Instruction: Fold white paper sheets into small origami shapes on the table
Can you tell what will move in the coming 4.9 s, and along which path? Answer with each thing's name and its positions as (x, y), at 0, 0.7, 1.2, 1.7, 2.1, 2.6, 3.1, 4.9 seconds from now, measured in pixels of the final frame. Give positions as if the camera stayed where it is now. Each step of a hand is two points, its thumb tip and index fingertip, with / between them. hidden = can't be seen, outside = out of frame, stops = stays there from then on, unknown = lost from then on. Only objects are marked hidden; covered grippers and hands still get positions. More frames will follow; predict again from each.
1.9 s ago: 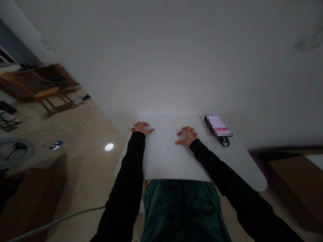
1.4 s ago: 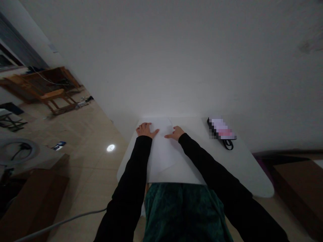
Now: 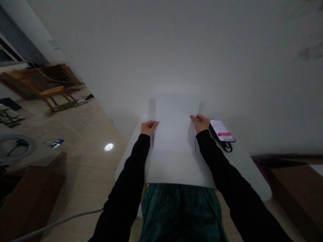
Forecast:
white paper sheet: (176, 124) (177, 125) (185, 112) (176, 131) (176, 128) (174, 128) (176, 126) (177, 131)
left hand: (158, 122)/(157, 123) (160, 123)/(158, 125) (160, 125)/(158, 124) (153, 116)/(151, 115) (162, 124)/(155, 116) (159, 122)/(154, 119) (161, 124)/(158, 125) unknown
right hand: (191, 115)/(193, 116) (191, 122)/(191, 122) (196, 119)/(199, 123) (193, 129)/(190, 129) (192, 124)/(196, 118) (189, 128)/(192, 129) (191, 125)/(194, 127) (193, 123)/(196, 124)

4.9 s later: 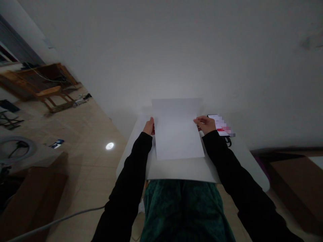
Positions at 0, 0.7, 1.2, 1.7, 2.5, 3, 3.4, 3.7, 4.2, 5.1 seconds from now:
white paper sheet: (177, 128) (174, 119) (176, 117) (182, 115) (191, 122) (188, 121) (187, 119) (188, 118) (187, 117) (184, 117)
right hand: (193, 119)/(196, 121) (194, 124)/(192, 118) (195, 124)/(196, 123) (207, 113)/(210, 117) (194, 119)/(198, 116) (191, 123)/(196, 117) (188, 121)/(193, 119) (188, 121)/(192, 118) (186, 122)/(191, 120) (184, 124)/(187, 122)

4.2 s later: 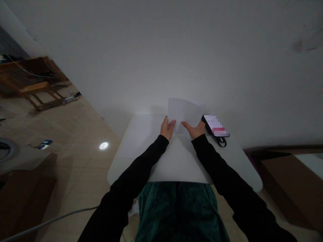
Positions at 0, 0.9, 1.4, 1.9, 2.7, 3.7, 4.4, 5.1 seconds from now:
white paper sheet: (183, 116) (180, 117) (179, 117) (175, 117) (181, 122) (180, 123) (178, 120) (175, 117)
left hand: (176, 119)/(174, 115) (174, 118)/(172, 116) (171, 119)/(170, 118) (168, 116)/(166, 117) (172, 120)/(171, 120) (172, 119)/(170, 120) (168, 118)/(165, 118) (165, 116)/(162, 120)
right hand: (182, 122)/(187, 119) (180, 124)/(183, 121) (178, 125)/(181, 124) (183, 121)/(184, 122) (193, 115)/(195, 114) (202, 111)/(202, 114) (182, 120)/(184, 122) (180, 122)/(182, 125)

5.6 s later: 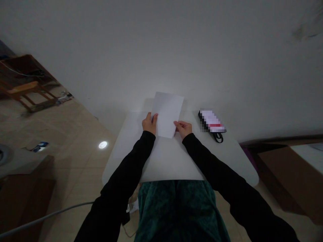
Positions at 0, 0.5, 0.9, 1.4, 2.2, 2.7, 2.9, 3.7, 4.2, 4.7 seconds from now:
white paper sheet: (167, 114) (165, 113) (164, 111) (158, 110) (160, 107) (167, 96) (168, 112) (169, 117) (168, 116) (170, 122)
right hand: (174, 121)/(175, 124) (172, 122)/(172, 125) (173, 121)/(173, 125) (170, 123)/(169, 132) (178, 120)/(173, 125) (183, 118)/(179, 112) (179, 120)/(175, 116) (177, 120)/(175, 122) (179, 119)/(177, 120) (174, 124)/(172, 125)

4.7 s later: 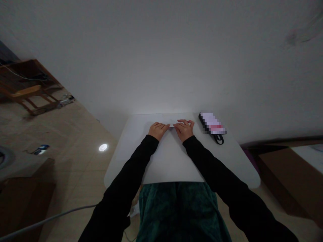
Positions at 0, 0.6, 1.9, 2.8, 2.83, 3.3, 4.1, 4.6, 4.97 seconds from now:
white paper sheet: (171, 124) (172, 125) (170, 122) (171, 122) (171, 121) (168, 120) (171, 121) (171, 123) (164, 114)
left hand: (169, 128)/(169, 126) (169, 127)/(172, 126) (164, 123)/(167, 123) (164, 123)/(164, 124) (163, 123)/(164, 124) (155, 124)/(157, 124) (165, 125)/(167, 122) (172, 126)/(173, 127) (152, 116)/(154, 117)
right hand: (175, 126)/(173, 126) (173, 126)/(172, 127) (175, 123)/(173, 124) (177, 122)/(176, 125) (177, 122)/(176, 125) (178, 122)/(177, 125) (179, 122)/(178, 124) (174, 125)/(173, 126) (186, 121)/(185, 120)

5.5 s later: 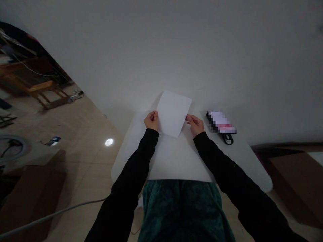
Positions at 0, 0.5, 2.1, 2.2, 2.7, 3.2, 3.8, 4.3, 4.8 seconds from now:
white paper sheet: (173, 114) (183, 117) (179, 117) (173, 113) (182, 106) (181, 120) (181, 118) (180, 121) (179, 123)
left hand: (157, 112)/(157, 112) (175, 120)/(172, 113) (171, 115)/(169, 112) (167, 113)/(163, 110) (159, 111)/(147, 103) (178, 124)/(182, 125) (176, 123)/(178, 120) (176, 126)/(178, 126) (176, 125)/(179, 126)
right hand: (188, 117)/(185, 116) (190, 116)/(191, 118) (191, 113)/(185, 117) (195, 110)/(186, 117) (197, 113)/(195, 113) (184, 122)/(182, 123) (185, 121)/(182, 123) (184, 122)/(182, 124) (181, 125)/(182, 126)

